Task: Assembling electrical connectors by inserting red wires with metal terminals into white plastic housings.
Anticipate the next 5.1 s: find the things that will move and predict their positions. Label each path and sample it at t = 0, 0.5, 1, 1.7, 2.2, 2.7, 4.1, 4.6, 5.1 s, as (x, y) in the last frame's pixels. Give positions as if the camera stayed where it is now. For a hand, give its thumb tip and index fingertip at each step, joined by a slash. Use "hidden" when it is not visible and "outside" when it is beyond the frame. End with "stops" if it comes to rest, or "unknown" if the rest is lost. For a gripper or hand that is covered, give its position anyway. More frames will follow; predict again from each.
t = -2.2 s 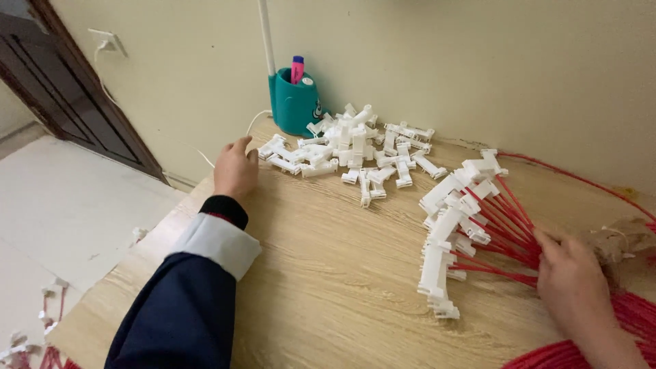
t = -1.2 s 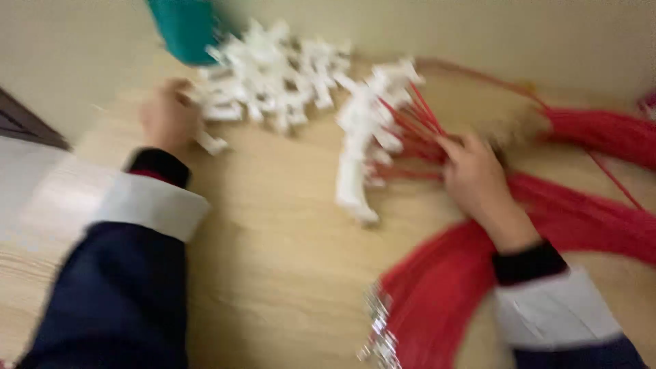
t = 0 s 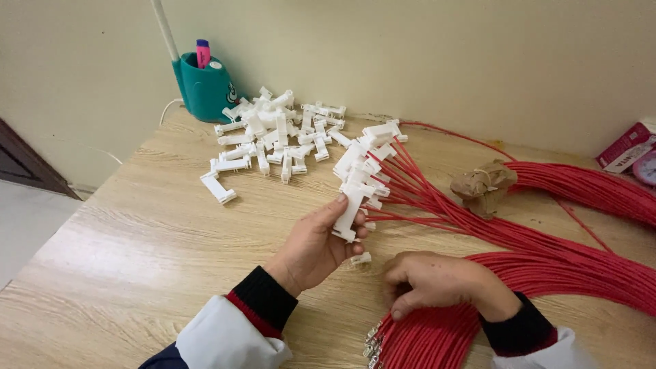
white plastic housing: (350, 212) (351, 218) (353, 219) (354, 220) (358, 221) (367, 227) (395, 138) stops
white plastic housing: (217, 188) (217, 188) (217, 188) (217, 188) (217, 188) (217, 188) (220, 182) (249, 176) (339, 204)
red wire with metal terminal: (390, 317) (406, 210) (405, 213) (403, 216) (400, 216) (396, 220) (424, 170) (419, 161) (419, 161)
left hand: (345, 198)/(360, 205) (346, 206)/(358, 203) (349, 212)/(358, 193) (354, 214)/(361, 192) (357, 215)/(361, 196) (368, 226)/(370, 202) (228, 183)/(211, 168) (252, 192)/(246, 161) (345, 226)/(344, 173)
right hand: (395, 320)/(394, 310) (415, 214)/(408, 212) (413, 213)/(404, 217) (409, 214)/(403, 220) (405, 213)/(402, 220) (402, 218)/(399, 222) (433, 205)/(427, 190) (407, 313)/(400, 300) (405, 324)/(394, 313)

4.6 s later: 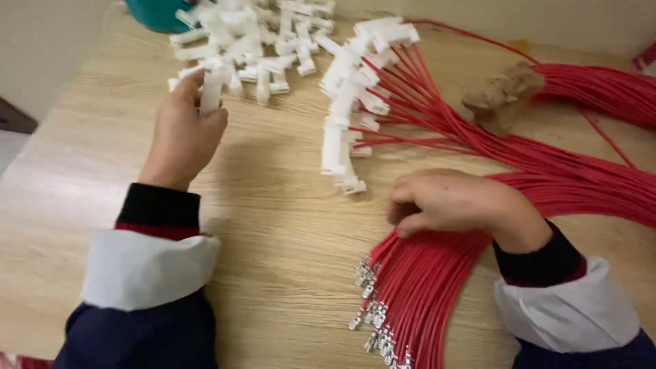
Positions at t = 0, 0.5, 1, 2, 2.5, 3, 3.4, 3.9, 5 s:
white plastic housing: (211, 90) (320, 117) (334, 134) (335, 129) (334, 125) (336, 126) (349, 134) (347, 108) (387, 24)
red wire with metal terminal: (387, 241) (387, 242) (388, 133) (403, 118) (402, 118) (401, 117) (398, 121) (404, 119) (424, 61)
left hand: (219, 111)/(206, 72) (330, 144)/(326, 77) (340, 130)/(340, 87) (340, 128)/(336, 91) (339, 125)/(330, 94) (340, 127)/(334, 95) (355, 136)/(349, 101) (341, 127)/(337, 92) (185, 93)/(175, 72)
right hand: (402, 236)/(395, 224) (399, 248)/(388, 237) (398, 141)/(387, 141) (413, 121)/(405, 125) (414, 126)/(405, 129) (412, 121)/(402, 124) (409, 117)/(396, 120) (416, 129)/(409, 118) (443, 112)/(445, 87)

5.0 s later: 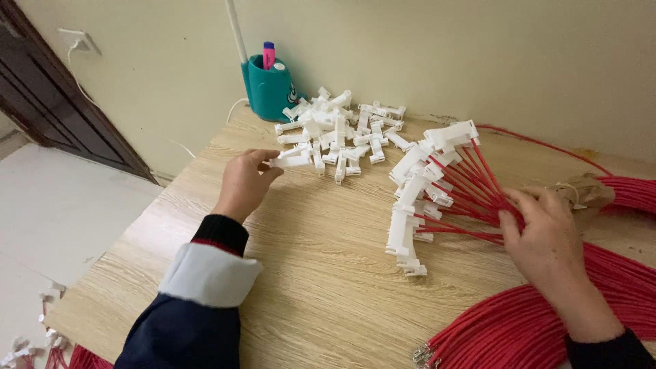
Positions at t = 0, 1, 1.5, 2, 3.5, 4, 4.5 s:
white plastic housing: (291, 160) (416, 226) (401, 223) (394, 223) (416, 233) stops
left hand: (282, 171)/(278, 155) (403, 207)/(409, 190) (392, 202)/(401, 187) (389, 202)/(397, 187) (418, 229)/(418, 198) (416, 230)/(414, 204) (421, 232)/(416, 208)
right hand: (506, 213)/(506, 191) (471, 225)/(460, 247) (450, 275)/(435, 264) (501, 273)/(476, 263) (473, 235)/(461, 224) (476, 235)/(467, 231) (478, 239)/(470, 235)

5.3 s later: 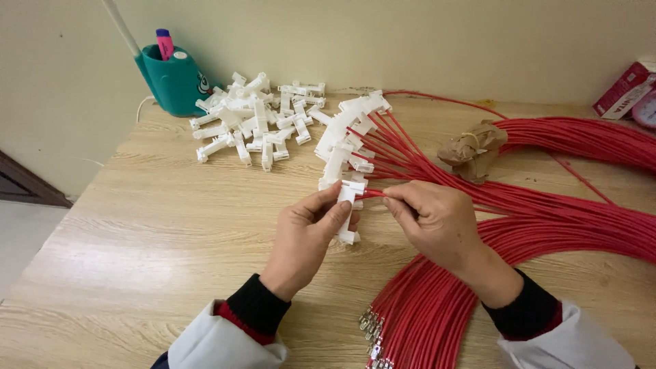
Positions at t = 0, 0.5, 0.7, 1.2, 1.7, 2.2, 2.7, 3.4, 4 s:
white plastic housing: (347, 210) (347, 210) (348, 209) (349, 188) (385, 92) (375, 104) stops
white plastic housing: (215, 148) (215, 148) (215, 148) (215, 148) (215, 148) (218, 143) (312, 156) (345, 196) (314, 184)
red wire with metal terminal: (378, 193) (378, 194) (376, 196) (379, 191) (422, 115) (402, 131) (394, 130) stops
left hand: (349, 205)/(345, 183) (348, 204)/(344, 181) (348, 203)/(346, 182) (347, 197)/(340, 172) (204, 148)/(199, 126) (206, 155)/(211, 140) (299, 173)/(310, 161) (335, 184)/(339, 174) (305, 167)/(315, 159)
right hand: (387, 196)/(379, 195) (392, 195)/(379, 196) (386, 198)/(376, 197) (387, 195)/(376, 184) (446, 152)/(439, 128) (433, 169)/(418, 154) (364, 204)/(368, 157) (351, 215)/(355, 196) (388, 266)/(380, 259)

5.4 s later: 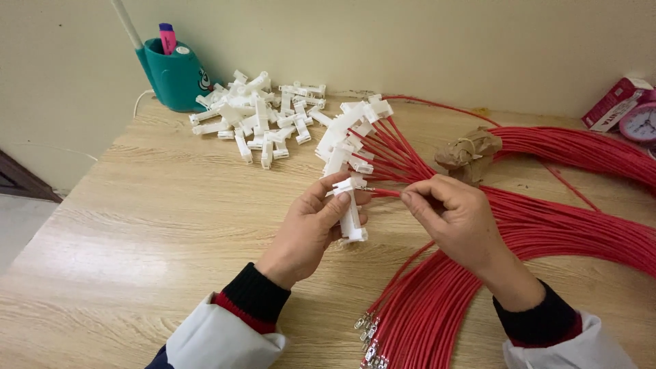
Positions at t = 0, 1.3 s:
left hand: (346, 194)/(350, 176) (360, 204)/(357, 178)
right hand: (408, 191)/(401, 195) (398, 203)/(396, 207)

